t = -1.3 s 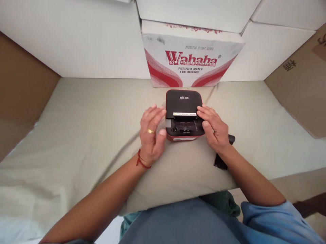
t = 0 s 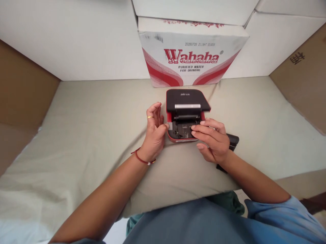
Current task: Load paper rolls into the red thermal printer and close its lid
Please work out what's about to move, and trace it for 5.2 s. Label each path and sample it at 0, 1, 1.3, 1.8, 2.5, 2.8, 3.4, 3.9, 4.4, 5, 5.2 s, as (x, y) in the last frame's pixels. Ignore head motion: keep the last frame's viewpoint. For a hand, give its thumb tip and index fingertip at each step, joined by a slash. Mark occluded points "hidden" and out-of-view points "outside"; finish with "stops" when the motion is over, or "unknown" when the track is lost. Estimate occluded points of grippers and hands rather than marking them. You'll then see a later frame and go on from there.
black and red thermal printer lid: (187, 101) (187, 101) (187, 101) (187, 101) (187, 101) (187, 101) (187, 101) (187, 101) (186, 81) (185, 103) (184, 104)
black paper roll with white core: hidden (186, 108) (217, 155) (190, 158) stops
black paper roll with white core: (233, 141) (233, 141) (233, 141) (233, 141) (237, 133) (187, 106) (182, 111) (184, 113) stops
left hand: (168, 122)/(159, 105) (169, 123)/(162, 105) (152, 113)/(165, 102) (168, 123)/(151, 129) (171, 120)/(155, 128) (171, 120)/(155, 128) (170, 119)/(157, 129) (180, 141)/(188, 136) (181, 138)/(196, 133) (175, 136)/(178, 119) (162, 125)/(174, 114)
right hand: (196, 147)/(186, 135) (190, 112)/(186, 107) (217, 167)/(210, 152) (233, 133)/(228, 131) (227, 144)/(219, 130) (188, 111)/(185, 105) (182, 118)/(176, 115) (194, 150)/(183, 139) (211, 65)/(192, 63) (202, 119)/(188, 112) (203, 120)/(189, 112)

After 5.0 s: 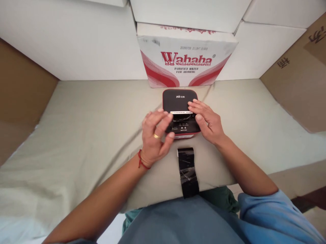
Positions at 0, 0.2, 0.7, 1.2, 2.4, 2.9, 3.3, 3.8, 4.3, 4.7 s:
black and red thermal printer lid: (180, 102) (180, 102) (180, 82) stops
black paper roll with white core: (186, 154) (186, 154) (186, 154) (186, 154) (186, 154) (185, 155) (184, 159) (192, 113) (181, 104) (180, 110)
black paper roll with white core: (179, 111) (179, 111) (179, 111) (179, 111) (224, 122) (214, 144) stops
left hand: (170, 133)/(172, 115) (158, 122)/(169, 112) (164, 120)/(159, 101) (167, 122)/(156, 99) (166, 122)/(162, 105) stops
right hand: (195, 116)/(183, 110) (196, 116)/(183, 110) (194, 138)/(182, 128) (189, 138)/(182, 134) (221, 128)/(221, 122) (189, 150)/(185, 149) (188, 160)/(184, 155) (199, 118)/(195, 109) (186, 105)/(184, 104) (179, 105)/(182, 106)

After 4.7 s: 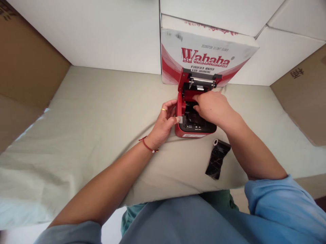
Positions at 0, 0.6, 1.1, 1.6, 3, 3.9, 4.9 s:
black and red thermal printer lid: (200, 80) (200, 80) (200, 80) (197, 101) (201, 81) stops
left hand: (180, 119)/(177, 103) (183, 137)/(183, 115) (186, 133)/(195, 128) (188, 138)/(195, 131) (176, 118)/(173, 91) (179, 121)/(176, 96) (180, 120)/(177, 96)
right hand: (191, 103)/(193, 105) (196, 143)/(193, 122) (234, 74)/(225, 59) (220, 108)/(201, 107) (205, 138)/(194, 128) (210, 113)/(200, 116) (196, 110)/(191, 107)

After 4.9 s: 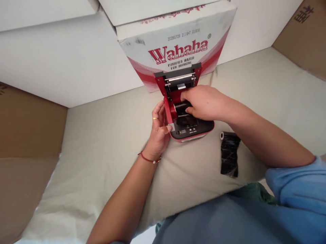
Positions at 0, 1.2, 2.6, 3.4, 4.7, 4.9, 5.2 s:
black and red thermal printer lid: (179, 78) (179, 78) (179, 78) (183, 101) (177, 81) stops
black paper roll with white core: (182, 108) (238, 117) stops
black paper roll with white core: (230, 138) (233, 145) (183, 110) stops
left hand: (171, 128)/(163, 102) (171, 127)/(163, 102) (190, 139)/(194, 127) (189, 140)/(193, 129) (170, 126)/(152, 99) (173, 127)/(153, 98) (173, 128)/(158, 100)
right hand: (188, 109)/(182, 107) (232, 145)/(222, 143) (209, 47)/(196, 58) (205, 116)/(191, 113) (207, 136)/(201, 136) (207, 139)/(201, 137) (211, 133)/(204, 137)

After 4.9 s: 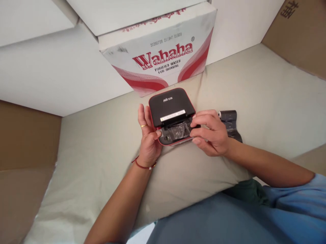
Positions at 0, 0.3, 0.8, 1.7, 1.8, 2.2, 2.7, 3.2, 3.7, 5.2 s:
black and red thermal printer lid: (171, 106) (171, 106) (171, 106) (171, 106) (171, 106) (171, 106) (171, 106) (171, 106) (171, 106) (165, 98)
black paper roll with white core: (228, 117) (228, 117) (228, 117) (228, 117) (228, 117) (228, 115) (231, 121) (176, 110) (171, 110) (171, 117)
black paper roll with white core: (172, 114) (172, 114) (172, 114) (194, 149) stops
left hand: (161, 131)/(141, 104) (162, 132)/(146, 105) (163, 132)/(151, 106) (162, 131)/(152, 106) (162, 131)/(152, 106) (161, 131)/(151, 107) (162, 131)/(152, 106) (156, 133)/(145, 115) (175, 142)/(178, 133) (185, 151)/(192, 139)
right hand: (192, 142)/(188, 140) (193, 138)/(190, 141) (162, 110)/(175, 111) (197, 153)/(194, 147) (201, 143)/(199, 140) (227, 112)/(223, 111) (230, 127)/(224, 119) (178, 112)/(172, 108) (171, 106)/(170, 108) (186, 96)/(173, 88)

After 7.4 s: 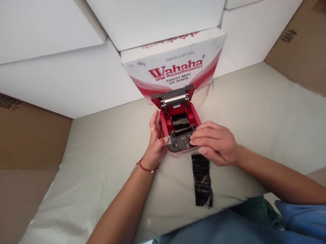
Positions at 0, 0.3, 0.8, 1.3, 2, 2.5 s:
black paper roll with white core: (179, 121) (178, 121) (180, 118) (235, 144) (229, 150) (229, 150)
black paper roll with white core: (200, 161) (200, 161) (200, 161) (200, 161) (205, 172) (181, 116)
right hand: (199, 152)/(191, 149) (184, 115)/(186, 120) (185, 120)/(181, 115) (231, 145)/(237, 141) (208, 175)/(202, 170) (184, 116)/(179, 113)

